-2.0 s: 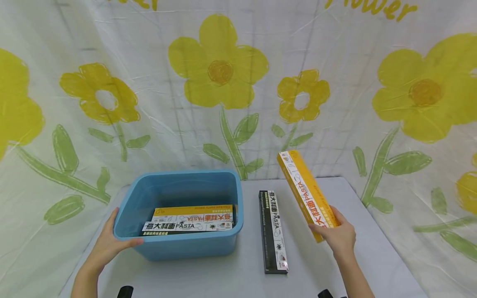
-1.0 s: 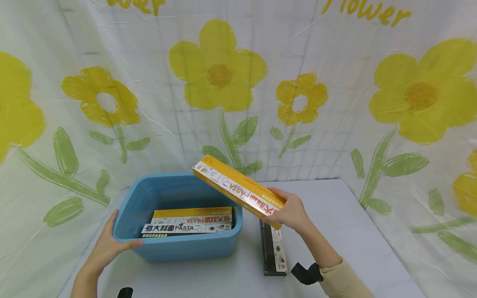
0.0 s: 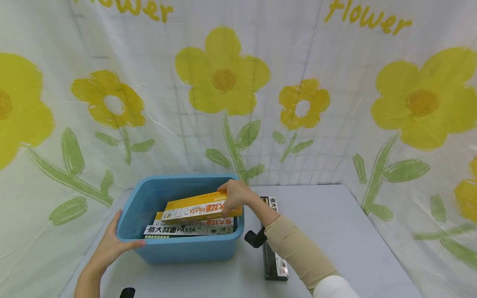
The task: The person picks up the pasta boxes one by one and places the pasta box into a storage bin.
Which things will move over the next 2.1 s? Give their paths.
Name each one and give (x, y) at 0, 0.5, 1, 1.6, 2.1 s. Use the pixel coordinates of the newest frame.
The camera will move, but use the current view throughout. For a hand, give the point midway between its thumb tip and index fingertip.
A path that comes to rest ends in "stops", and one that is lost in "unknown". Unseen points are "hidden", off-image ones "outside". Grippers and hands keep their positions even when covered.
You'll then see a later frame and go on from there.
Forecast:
yellow pasta box: (202, 207) (198, 209) (193, 205) (187, 206) (193, 213)
right hand: (216, 203) (211, 207) (212, 199) (207, 195) unknown

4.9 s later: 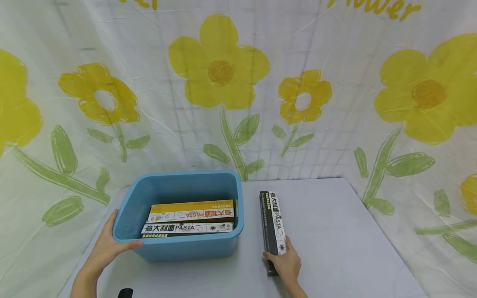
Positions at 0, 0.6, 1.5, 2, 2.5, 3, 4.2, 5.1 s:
black and white pasta box: (273, 232) (284, 219) (276, 202) (249, 194) (220, 195) (205, 202) (190, 219) (190, 219)
right hand: (274, 245) (286, 233) (284, 216) (262, 206) (240, 204) (225, 204) (203, 213) (203, 212)

